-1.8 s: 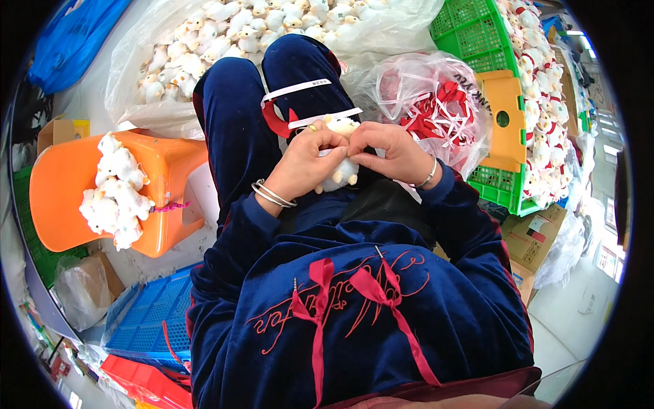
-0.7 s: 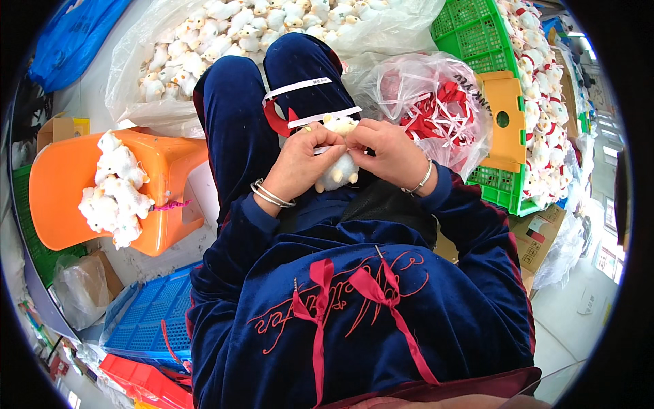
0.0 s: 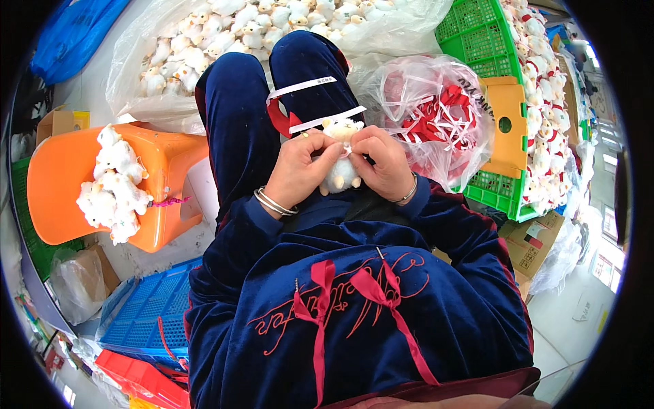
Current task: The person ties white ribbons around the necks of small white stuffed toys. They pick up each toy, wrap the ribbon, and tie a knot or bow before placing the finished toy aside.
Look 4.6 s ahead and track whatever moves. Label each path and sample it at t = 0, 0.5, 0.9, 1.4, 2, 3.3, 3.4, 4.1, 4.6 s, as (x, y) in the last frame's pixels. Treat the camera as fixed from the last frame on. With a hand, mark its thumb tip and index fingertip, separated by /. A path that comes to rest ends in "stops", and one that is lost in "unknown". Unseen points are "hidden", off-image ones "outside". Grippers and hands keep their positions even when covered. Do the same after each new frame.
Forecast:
left hand: (342, 154)/(339, 150) (341, 155)/(341, 147) (338, 156)/(335, 151) (340, 159)/(340, 153) (342, 157)/(341, 148) (341, 156)/(340, 150) (341, 155)/(341, 149) (339, 157)/(336, 152) (335, 156)/(327, 154)
right hand: (350, 157)/(358, 153) (352, 159)/(357, 155) (351, 160)/(357, 156) (351, 157)/(353, 149) (352, 158)/(357, 151) (352, 157)/(357, 151) (351, 157)/(357, 151) (349, 161)/(352, 155) (371, 145)/(372, 134)

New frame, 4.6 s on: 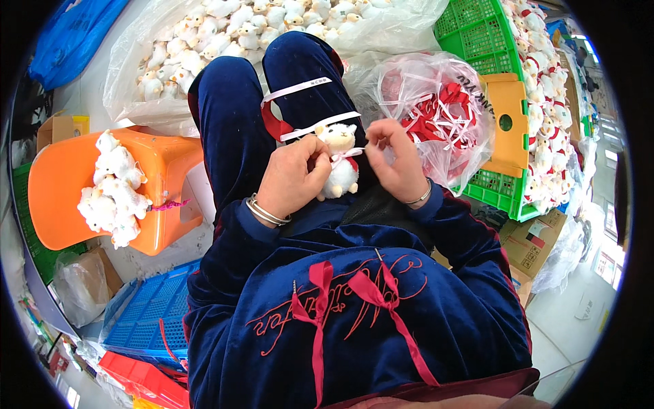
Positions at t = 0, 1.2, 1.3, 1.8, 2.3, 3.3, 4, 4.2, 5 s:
white ribbon with red cape: (345, 155) (350, 159) (349, 160) (350, 159) (345, 165) (336, 162) (326, 163) (330, 162) (332, 161)
left hand: (331, 158)/(322, 156) (336, 157)/(330, 159) (338, 156)/(332, 157) (337, 164)/(329, 159) (335, 171)/(321, 164) (328, 158)/(322, 160) (293, 139)/(289, 142) (321, 174)/(315, 164) (327, 160)/(321, 169)
right hand: (368, 146)/(369, 135) (376, 170)/(380, 181) (390, 145)/(386, 151) (364, 164)/(364, 160) (362, 162)/(358, 160) (344, 160)/(344, 160) (340, 155)/(339, 158) stops

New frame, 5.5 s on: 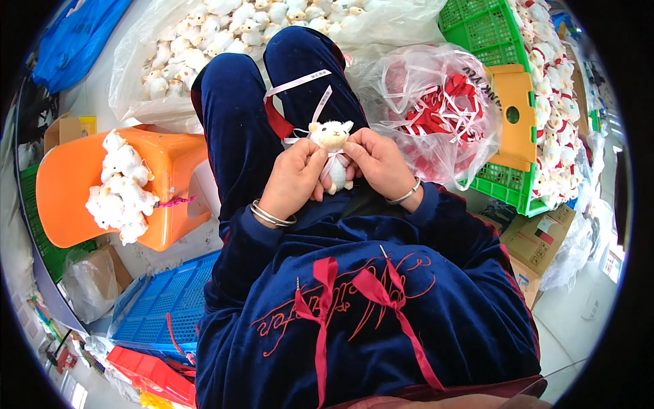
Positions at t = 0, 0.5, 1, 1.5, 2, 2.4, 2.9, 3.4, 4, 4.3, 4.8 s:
small white stuffed sheep: (333, 155) (333, 155) (335, 154) (335, 153) (336, 153) (336, 153) (330, 152) (363, 151) hidden hidden hidden
white ribbon with red cape: (334, 154) (335, 155) (339, 154) (340, 155) (338, 152) (338, 151) (332, 150) (358, 163) hidden hidden hidden
white ribbon with red cape: (277, 119) (277, 119) (277, 119) (277, 119) (277, 119) (277, 119) (277, 119) (277, 119) (279, 124) (311, 152) (304, 153)
left hand: (323, 150)/(325, 162) (331, 150)/(323, 164) (332, 155)/(320, 161) (333, 152)/(320, 159) (327, 149)/(327, 157) (324, 145)/(328, 157) (317, 150)/(314, 156) (320, 166)/(309, 130) (303, 148)/(297, 157) (279, 129)/(288, 154) (215, 121)/(230, 142)
right hand: (344, 146)/(343, 153) (339, 153)/(342, 157) (344, 148)/(341, 156) (341, 144)/(342, 151) (346, 145)/(344, 152) (347, 147)/(346, 153) (364, 137)/(356, 151) (356, 176)/(353, 139) (579, 111)/(571, 108) (414, 123)/(407, 111) (318, 164)/(315, 167)

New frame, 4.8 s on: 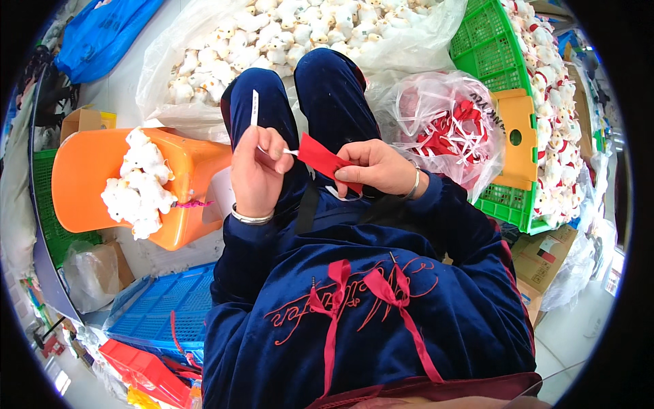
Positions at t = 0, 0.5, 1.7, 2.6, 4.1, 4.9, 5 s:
white ribbon with red cape: (327, 162) (345, 166) (330, 112) (301, 165) (324, 179) (349, 168) (348, 164)
small white stuffed sheep: hidden hidden (233, 180) (328, 182) (335, 201) (328, 177) (329, 176)
left hand: (247, 127)/(260, 147) (326, 165)/(328, 157) (210, 189)/(214, 155) (294, 185)/(287, 175) (323, 201)/(327, 183) (336, 188)/(330, 172) (335, 185)/(331, 170)
right hand: (337, 175)/(333, 177) (344, 156)/(340, 165) (345, 106)/(341, 103) (334, 196)/(320, 167) (344, 212)/(328, 187) (373, 109)/(369, 98) (362, 161)/(355, 149)

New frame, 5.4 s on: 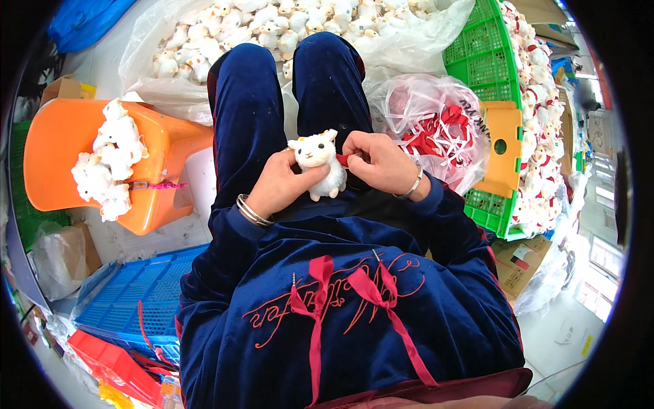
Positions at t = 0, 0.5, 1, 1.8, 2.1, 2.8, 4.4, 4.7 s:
white ribbon with red cape: (343, 161) (344, 158) (310, 161) (345, 153) (343, 148) (323, 147) (300, 160) (298, 156)
left hand: (325, 169)/(324, 160) (333, 163)/(303, 165) (317, 171)/(308, 167) (318, 158)/(306, 156) (313, 157)/(308, 157) (321, 153)/(317, 143) (314, 135)/(316, 136) (327, 127)/(329, 124)
right hand: (345, 161)/(347, 159) (343, 159)/(346, 161) (343, 157)/(345, 157) (358, 142)/(361, 147) (337, 155)/(339, 151) (329, 146)/(329, 141) (313, 161)/(313, 154) (318, 158)/(312, 153)

